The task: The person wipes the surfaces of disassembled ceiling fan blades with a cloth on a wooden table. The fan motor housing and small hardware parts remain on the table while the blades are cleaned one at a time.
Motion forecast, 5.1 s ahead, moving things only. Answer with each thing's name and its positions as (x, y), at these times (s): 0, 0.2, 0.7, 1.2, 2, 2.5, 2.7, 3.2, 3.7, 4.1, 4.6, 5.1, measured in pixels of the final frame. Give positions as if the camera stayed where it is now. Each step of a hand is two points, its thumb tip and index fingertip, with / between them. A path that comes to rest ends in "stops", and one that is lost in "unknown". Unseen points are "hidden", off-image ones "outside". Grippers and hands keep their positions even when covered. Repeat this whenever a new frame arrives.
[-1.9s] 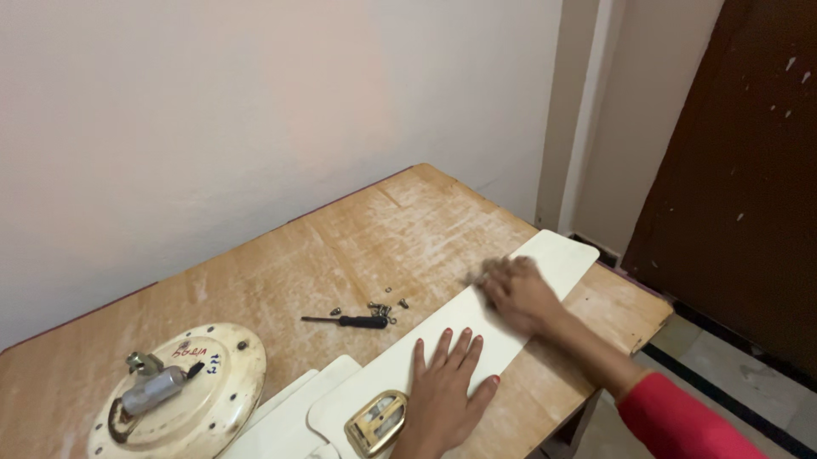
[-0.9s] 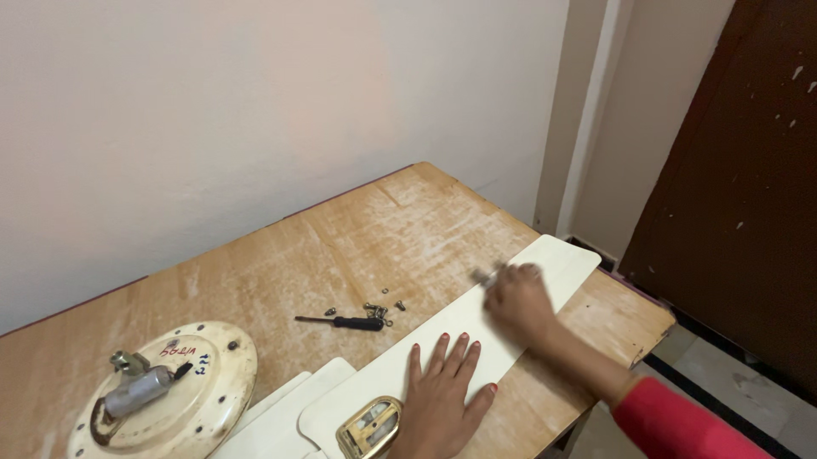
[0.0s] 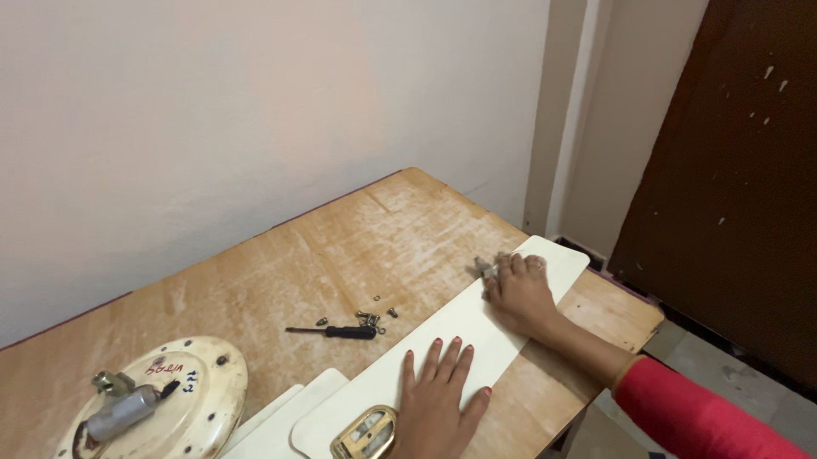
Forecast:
small grey cloth: (493, 266) (521, 245) (507, 295) (527, 267) (537, 238) (459, 303) (500, 257) (477, 265) (507, 284) (507, 295) (436, 323) (501, 263)
left hand: (485, 393)/(466, 347) (485, 393)/(466, 347) (474, 371)/(468, 353) (469, 371)/(465, 350) (471, 378)/(464, 349) (469, 378)/(461, 351) (471, 379)/(464, 351) (467, 378)/(460, 352) (466, 374)/(460, 351) (464, 379)/(460, 353) (470, 371)/(439, 329) (482, 368)/(441, 325)
right hand: (491, 277)/(504, 253) (514, 261)/(528, 239) (518, 303)/(519, 300) (526, 272)/(554, 265) (537, 245)/(553, 230) (477, 318)/(469, 308) (505, 261)/(507, 257) (488, 283)/(478, 261) (515, 297)/(528, 300) (528, 319)/(512, 293) (456, 334)/(444, 307) (507, 271)/(507, 265)

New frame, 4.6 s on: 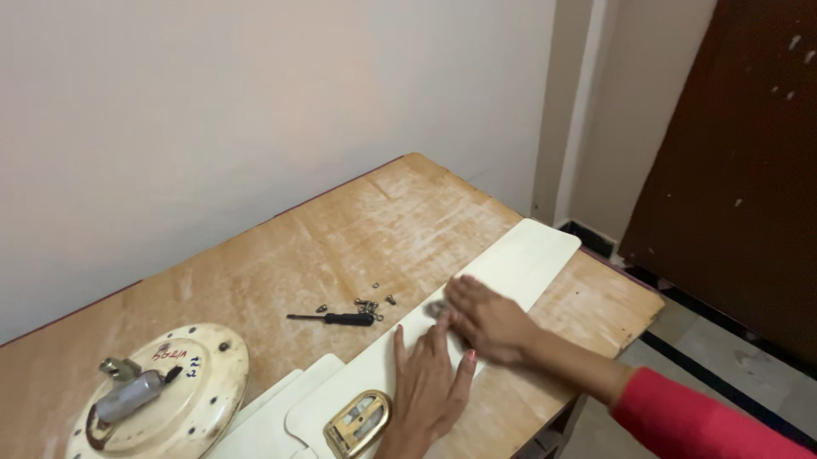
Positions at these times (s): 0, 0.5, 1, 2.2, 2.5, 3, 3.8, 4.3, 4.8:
small grey cloth: (438, 310) (504, 248) (449, 302) (514, 258) (470, 287) (505, 246) (452, 277) (486, 237) (441, 289)
left hand: (472, 358)/(441, 316) (483, 354)/(442, 312) (491, 361)/(453, 317) (481, 354)/(453, 323) (481, 354)/(453, 324) (484, 353)/(457, 325) (467, 354)/(458, 335) (462, 355)/(456, 331) (370, 383)/(361, 367)
right hand: (458, 321)/(446, 294) (510, 256)/(510, 250) (466, 303)/(451, 298) (517, 263)/(531, 260) (491, 304)/(470, 278) (513, 252)/(511, 249) (457, 296)/(449, 278) (493, 247)/(503, 226) (456, 298)/(453, 273)

